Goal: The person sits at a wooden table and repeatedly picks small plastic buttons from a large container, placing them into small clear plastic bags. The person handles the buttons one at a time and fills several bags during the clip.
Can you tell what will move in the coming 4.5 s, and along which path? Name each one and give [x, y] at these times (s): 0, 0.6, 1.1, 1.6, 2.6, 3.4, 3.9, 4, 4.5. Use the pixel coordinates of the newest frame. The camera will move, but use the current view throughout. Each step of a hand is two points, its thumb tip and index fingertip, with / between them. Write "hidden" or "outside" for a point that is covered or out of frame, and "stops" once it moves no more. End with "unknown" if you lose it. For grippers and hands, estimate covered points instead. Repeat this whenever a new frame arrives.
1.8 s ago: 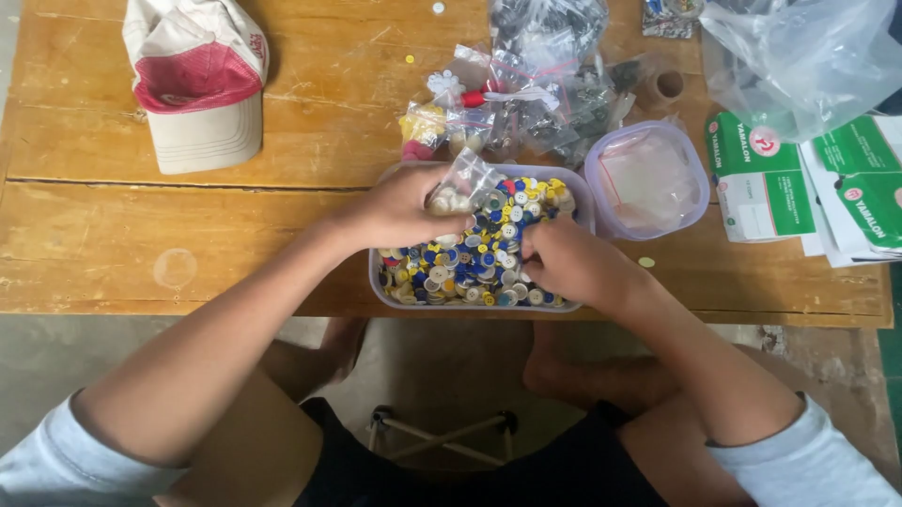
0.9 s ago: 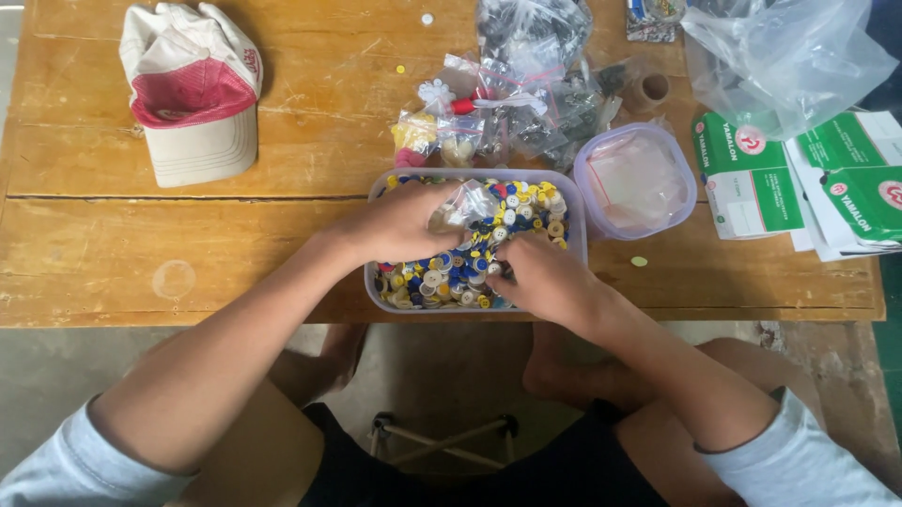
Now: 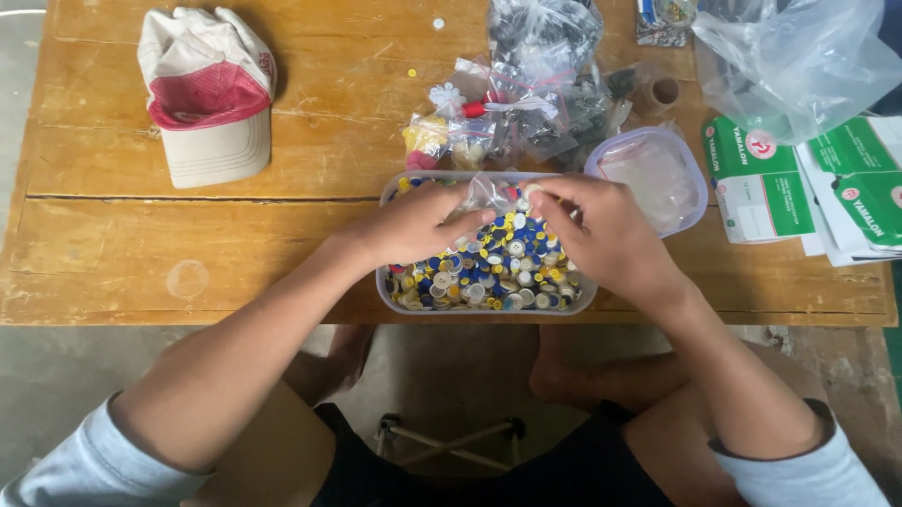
small clear zip bag of cream buttons: [479, 199] [478, 189] [446, 160] [474, 226] [473, 229] [461, 197] [468, 222] [471, 223] [477, 199]
small white button: hidden hidden hidden hidden hidden [496, 207] [510, 196] [513, 194] [530, 181]
left hand: [484, 214]/[492, 201] [492, 203]/[498, 183] [471, 152]/[480, 161] [490, 249]/[487, 227] [485, 256]/[484, 229] [487, 225]/[486, 203] [490, 239]/[480, 229] [490, 240]/[479, 229] [486, 218]/[489, 192]
right hand: [539, 200]/[521, 190] [544, 191]/[525, 168] [518, 252]/[520, 253] [521, 249]/[502, 240] [507, 246]/[507, 243] [509, 220]/[498, 204] [510, 246]/[506, 232] [511, 244]/[512, 236] [512, 185]/[503, 171]

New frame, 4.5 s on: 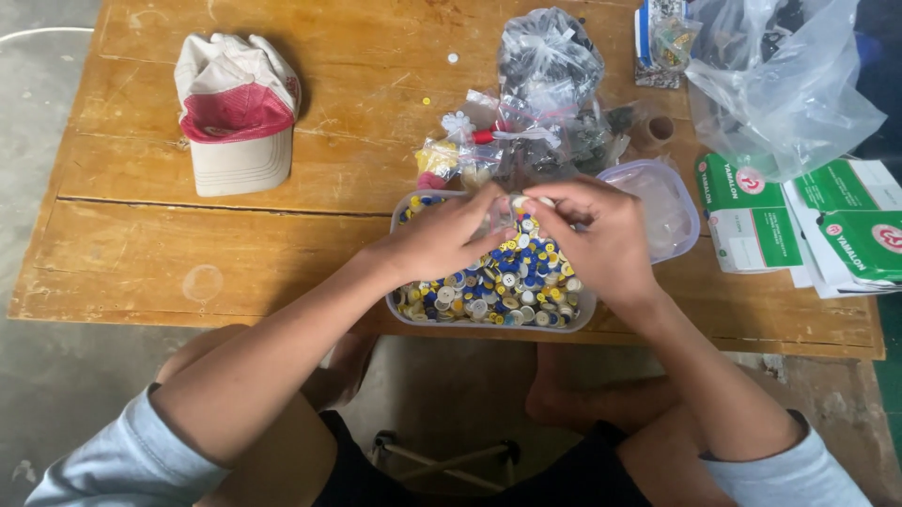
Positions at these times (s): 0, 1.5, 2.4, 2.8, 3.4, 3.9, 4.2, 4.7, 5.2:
small clear zip bag of cream buttons: [493, 218] [514, 208] [488, 196] [479, 201] [483, 208] [491, 181] [481, 172] [483, 203] [487, 202]
left hand: [501, 236]/[504, 212] [546, 222]/[540, 208] [498, 159]/[513, 171] [494, 171]/[508, 179] [497, 170]/[505, 188] [503, 212]/[491, 167] [499, 196]/[483, 162] [495, 215]/[492, 200] [492, 218]/[497, 190]
right hand: [528, 206]/[520, 193] [532, 186]/[544, 180] [529, 185]/[528, 159] [542, 244]/[550, 228] [541, 252]/[544, 228] [515, 257]/[517, 260] [528, 243]/[495, 227] [509, 301]/[523, 293] [487, 294]/[504, 269]

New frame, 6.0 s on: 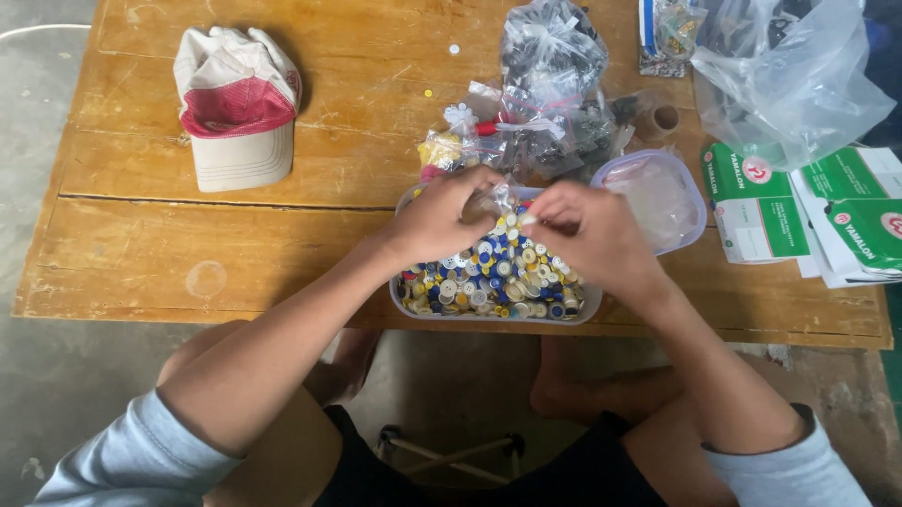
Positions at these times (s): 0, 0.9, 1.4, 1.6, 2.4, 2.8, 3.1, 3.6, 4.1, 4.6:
small clear zip bag of cream buttons: [489, 203] [503, 209] [497, 203] [500, 203] [488, 230] [483, 219] [489, 229] [489, 221] [478, 200] [490, 195]
left hand: [492, 214]/[505, 182] [518, 232]/[520, 199] [517, 223]/[507, 201] [515, 224]/[507, 205] [487, 260]/[483, 231] [480, 240]/[490, 215] [474, 248]/[492, 230] [482, 235]/[490, 227] [495, 221]/[492, 206] [497, 209]/[500, 194]
right hand: [528, 229]/[526, 216] [524, 205]/[521, 205] [520, 265]/[522, 233] [515, 262]/[519, 248] [523, 248]/[524, 249] [551, 241]/[544, 236] [549, 248]/[543, 232] [538, 254]/[541, 244] [524, 231]/[521, 218] [525, 214]/[522, 207]

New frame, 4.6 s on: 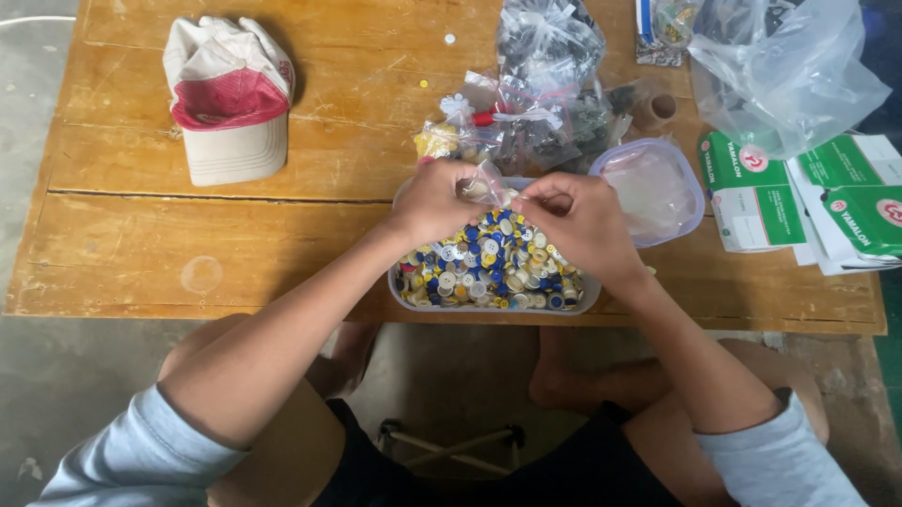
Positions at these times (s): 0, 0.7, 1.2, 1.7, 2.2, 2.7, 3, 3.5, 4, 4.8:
small clear zip bag of cream buttons: [482, 189] [478, 191] [485, 191] [498, 200] [496, 193] [491, 201] [492, 194] [491, 222] [496, 213] [517, 121]
round white button: [520, 199] [513, 201] [527, 177] [520, 196] hidden hidden hidden hidden hidden hidden
left hand: [490, 203]/[493, 188] [502, 213]/[506, 196] [512, 216]/[507, 193] [527, 228]/[514, 205] [529, 215]/[523, 200] [515, 225]/[517, 213] [531, 212]/[527, 199] [514, 191]/[513, 213] [516, 209]/[520, 205] [464, 165]/[461, 174]
right hand: [518, 208]/[515, 201] [511, 219]/[510, 205] [532, 182]/[532, 178] [522, 205]/[511, 173] [519, 198]/[514, 170] [508, 219]/[491, 170] [521, 191]/[520, 154] [519, 204]/[507, 164] [527, 206]/[518, 155] [529, 116]/[525, 110]

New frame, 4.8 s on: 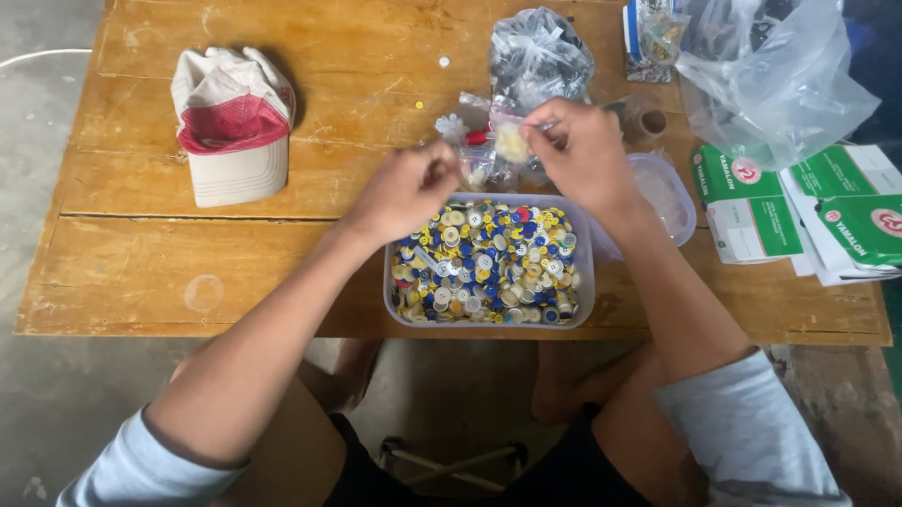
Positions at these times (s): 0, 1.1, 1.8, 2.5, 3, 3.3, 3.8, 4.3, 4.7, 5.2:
small clear zip bag of cream buttons: [512, 138] [508, 163] stops
small clear zip bag: hidden hidden [539, 193] [509, 189] [509, 186] [506, 191] [510, 195] [508, 195] [497, 189] [498, 185]
left hand: [462, 181]/[459, 189] [480, 243]/[475, 234] [526, 198]/[529, 179] [505, 184]/[516, 176] [500, 192]/[508, 183] [507, 191]/[511, 182] [512, 193]/[515, 184] [535, 251]/[543, 161] [515, 222]/[532, 152] [518, 215]/[525, 153]
right hand: [524, 133]/[520, 127] [605, 206]/[627, 196] [564, 186]/[545, 176] [511, 189]/[514, 192] [519, 185]/[528, 172] [509, 187]/[509, 181] [513, 187]/[497, 178] [524, 193]/[509, 177] [506, 198]/[523, 164] [523, 178]/[508, 179]

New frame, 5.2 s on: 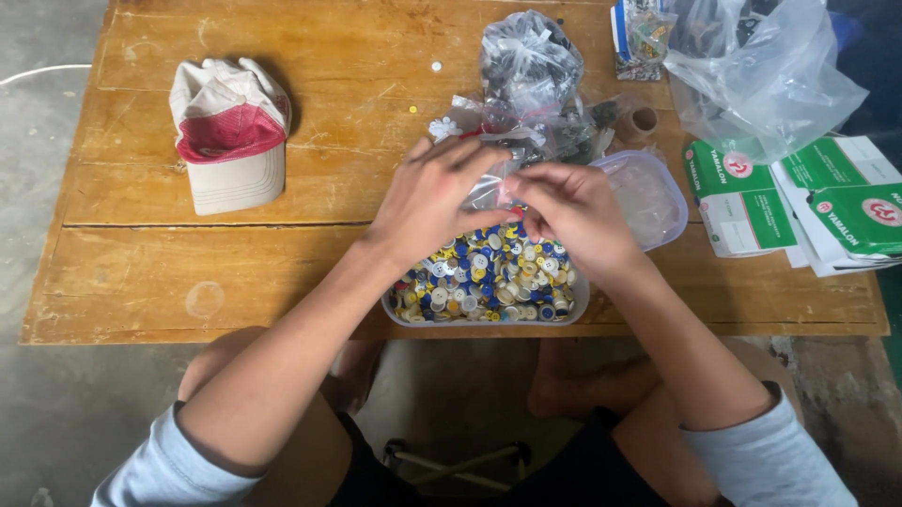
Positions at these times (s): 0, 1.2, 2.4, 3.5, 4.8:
small clear zip bag: [490, 190] [474, 195] [443, 224] [464, 223] [469, 228]
left hand: [511, 219]/[515, 158] [500, 205]/[498, 194] [469, 243]/[457, 222] [484, 248]/[487, 214] [487, 201]/[491, 197]
right hand: [514, 182]/[500, 183] [512, 214]/[485, 177] [490, 214]/[486, 217] [526, 232]/[521, 228] [513, 206]/[503, 181]

